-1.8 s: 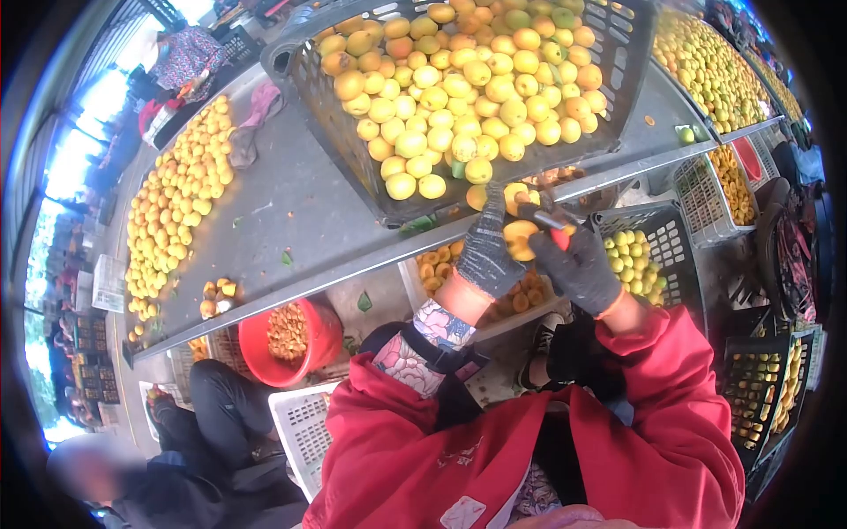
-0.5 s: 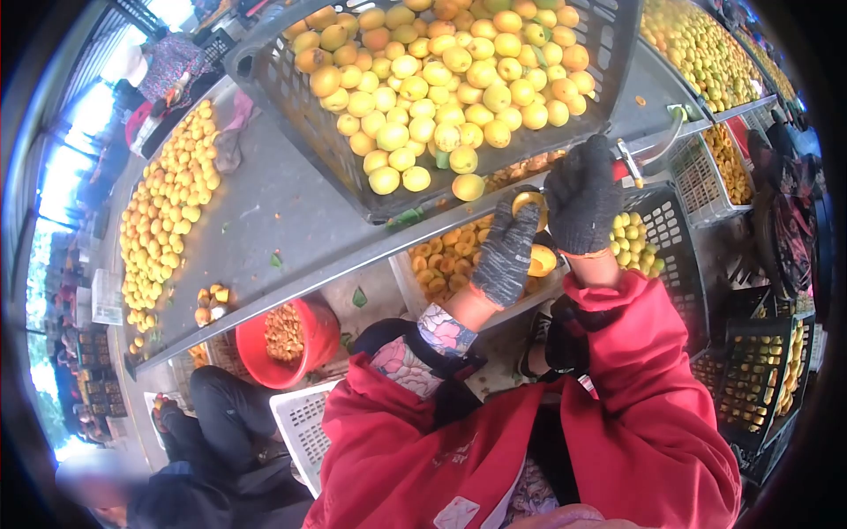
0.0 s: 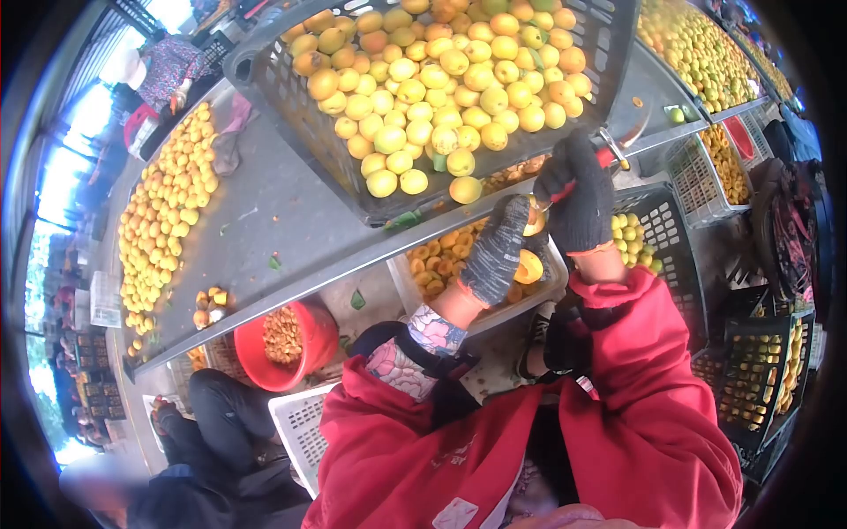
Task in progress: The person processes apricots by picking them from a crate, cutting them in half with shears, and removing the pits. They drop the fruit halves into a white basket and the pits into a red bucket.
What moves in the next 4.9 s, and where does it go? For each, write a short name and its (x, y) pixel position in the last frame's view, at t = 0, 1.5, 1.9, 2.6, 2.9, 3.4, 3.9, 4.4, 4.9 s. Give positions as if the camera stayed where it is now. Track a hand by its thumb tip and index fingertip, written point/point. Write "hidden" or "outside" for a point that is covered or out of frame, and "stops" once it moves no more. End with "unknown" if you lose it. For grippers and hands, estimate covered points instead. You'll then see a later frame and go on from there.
red-handled curved cutting tool: (611, 152) (548, 215) (567, 157) (655, 177) (665, 192) (660, 205) (657, 207) stops
halved orange apricot: (531, 241) (519, 254) (532, 242) (486, 235) hidden hidden hidden hidden hidden
left hand: (522, 213)/(531, 203) (509, 206)/(540, 217) (537, 227)/(541, 240) (494, 241)/(484, 229) (491, 249)/(481, 239) (479, 258)/(469, 250) (477, 254)/(468, 244) (517, 239)/(506, 235) (508, 252)/(500, 250)
right hand: (582, 131)/(574, 159) (534, 230)/(529, 205) (542, 163)/(541, 162) (633, 182)/(628, 171) (645, 199)/(642, 188) (640, 213)/(639, 203) (637, 216)/(635, 204) stops

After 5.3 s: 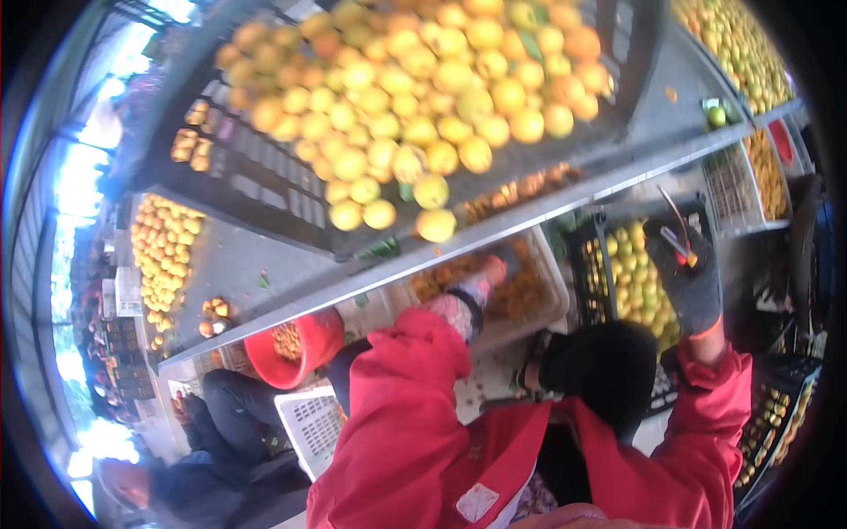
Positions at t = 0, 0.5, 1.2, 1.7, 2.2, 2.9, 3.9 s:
red-handled curved cutting tool: (683, 249) (564, 97) (567, 68) (486, 301) (526, 310) (574, 210) (669, 487)
yellow apricot: hidden hidden hidden (443, 289) (471, 310) (490, 350) (567, 453)
left hand: (518, 264)/(516, 261) (540, 315)/(544, 299) (495, 300)/(498, 285) (453, 321)/(472, 304) (493, 344)/(492, 287) (495, 382)/(512, 332) (567, 477)/(589, 430)
right hand: (654, 247)/(656, 227) (548, 119)/(568, 110) (546, 75)/(537, 62) (465, 316)/(472, 262) (507, 331)/(514, 292) (558, 226)/(576, 196) (647, 499)/(663, 473)

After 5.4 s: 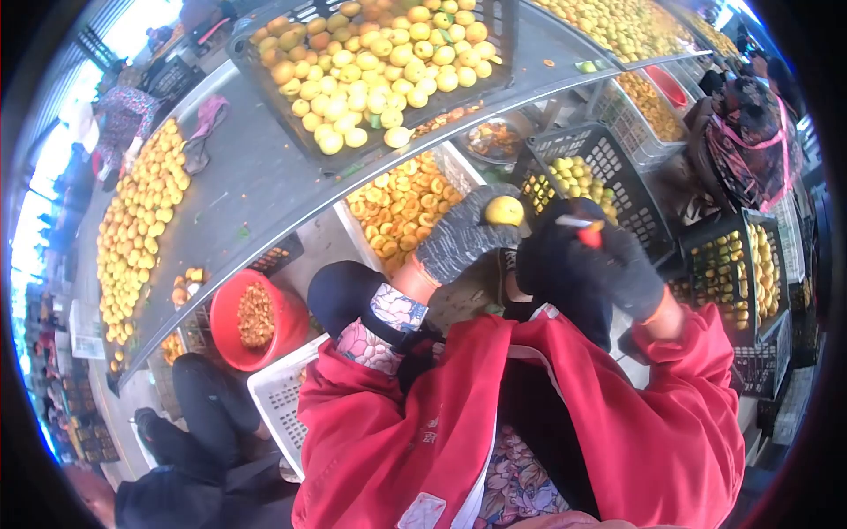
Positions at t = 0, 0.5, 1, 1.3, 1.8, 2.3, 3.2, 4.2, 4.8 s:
red-handled curved cutting tool: (588, 229) (527, 214) (513, 214) (512, 202) (485, 123) (465, 122) (514, 163) (502, 168) (494, 163)
yellow apricot: (504, 212) (498, 215) (488, 214) (487, 200) (461, 119) (447, 131) (469, 137) (467, 140) (461, 139)
left hand: (519, 234)/(513, 195) (512, 236)/(507, 206) (498, 224)/(492, 212) (499, 205)/(496, 202) (467, 134)/(473, 115) (448, 146)/(451, 125) (462, 136)/(472, 129) (463, 147)/(468, 134) (463, 164)/(464, 146)
right hand: (581, 245)/(582, 234) (527, 230)/(527, 220) (509, 235)/(508, 228) (511, 220)/(512, 216) (482, 153)/(476, 148) (477, 164)/(461, 163) (508, 172)/(513, 168) (500, 178)/(506, 175) (488, 176)/(494, 173)

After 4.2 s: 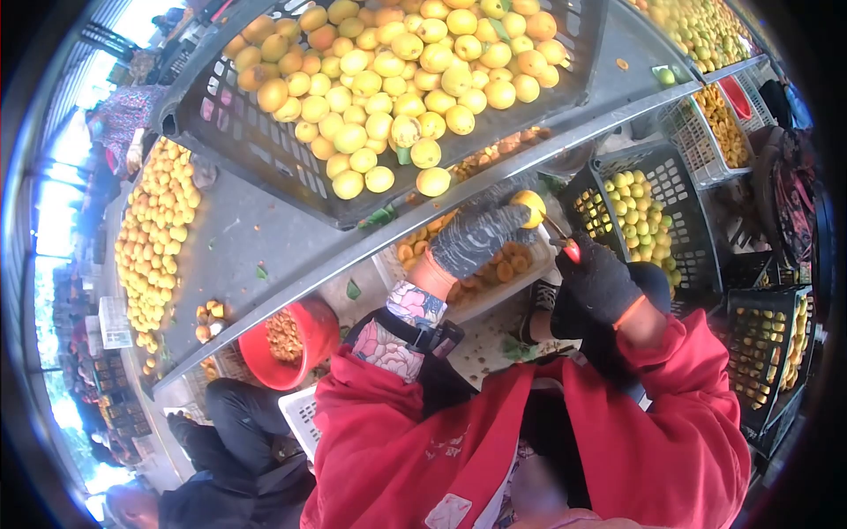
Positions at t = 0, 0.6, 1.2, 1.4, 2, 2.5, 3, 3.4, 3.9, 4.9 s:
red-handled curved cutting tool: (566, 243) (557, 232) (547, 239) (555, 231) (540, 246) (566, 229) (561, 221) (566, 222) (595, 212) (648, 191)
yellow apricot: (528, 209) (518, 194) (523, 200) (519, 198) (526, 208) (543, 231) (538, 223) (539, 223) (542, 218) (540, 262)
left hand: (522, 220)/(530, 198) (519, 229)/(521, 202) (526, 233)/(524, 204) (520, 218)/(528, 199) (527, 219)/(532, 193) (537, 250)/(547, 220) (533, 232)/(529, 190) (532, 224)/(531, 190) (524, 223)/(523, 196) (541, 256)/(541, 217)
right hand: (563, 261)/(570, 251) (548, 253)/(555, 244) (529, 251)/(537, 244) (541, 252)/(547, 246) (523, 256)/(529, 246) (551, 248)/(553, 208) (536, 236)/(533, 210) (535, 236)/(527, 224) (583, 216)/(550, 234) (625, 169)/(604, 201)

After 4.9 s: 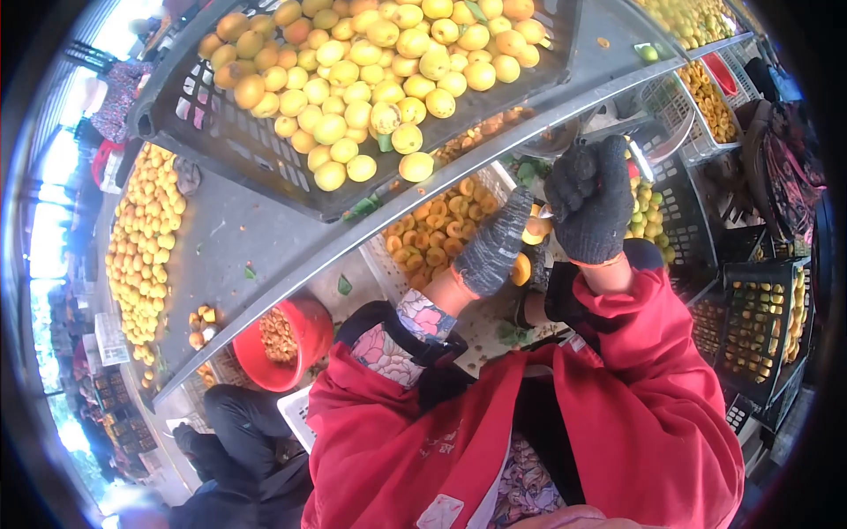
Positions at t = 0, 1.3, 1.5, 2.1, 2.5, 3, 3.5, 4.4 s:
red-handled curved cutting tool: (638, 161) (520, 209) (518, 113) (615, 174) (596, 186) (592, 198) (587, 205) (586, 213)
yellow apricot: (531, 241) (504, 250) (489, 223) hidden hidden hidden hidden hidden
left hand: (531, 236)/(528, 195) (499, 192)/(520, 190) (486, 189)/(502, 190) (479, 260)/(476, 255) (476, 265)/(475, 259) (474, 237)/(470, 239) (457, 266)/(462, 259) (466, 268)/(470, 257)
right hand: (613, 140)/(593, 174) (509, 224)/(510, 189) (509, 132)/(518, 99) (598, 186)/(601, 168) (587, 195)/(588, 175) (584, 207)/(581, 182) (579, 215)/(577, 190) (583, 221)/(578, 198)

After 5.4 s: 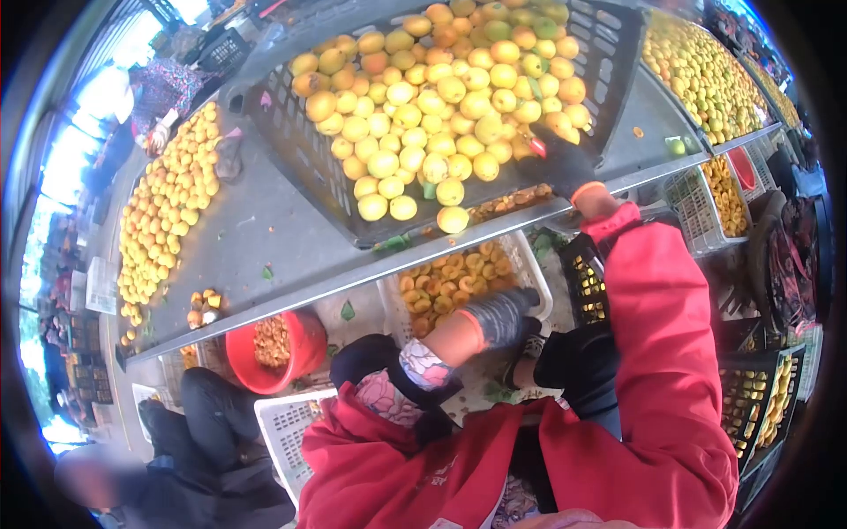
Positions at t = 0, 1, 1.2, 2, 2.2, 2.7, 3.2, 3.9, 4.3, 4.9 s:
red-handled curved cutting tool: (532, 142) (523, 247) (549, 246) (524, 278) (520, 275) (525, 276) (550, 296) (562, 310) (561, 313) (553, 313)
yellow apricot: (524, 145) (491, 261) (492, 259) (497, 277) (493, 273) (501, 271) (526, 282) (514, 272) (521, 271) (523, 272)
left hand: (532, 322)/(534, 301) (497, 282)/(494, 243) (509, 284)/(500, 239) (508, 305)/(509, 274) (505, 297)/(503, 263) (518, 295)/(512, 266) (537, 321)/(541, 268) (527, 294)/(520, 250) (526, 294)/(528, 252) (522, 283)/(529, 258)
right hand: (527, 158)/(537, 129) (507, 267)/(510, 267) (531, 267)/(536, 245) (525, 291)/(526, 267) (519, 285)/(521, 264) (522, 285)/(519, 266) (541, 330)/(531, 330) (549, 326)/(554, 318) (549, 326)/(553, 319) (539, 322)/(546, 306)

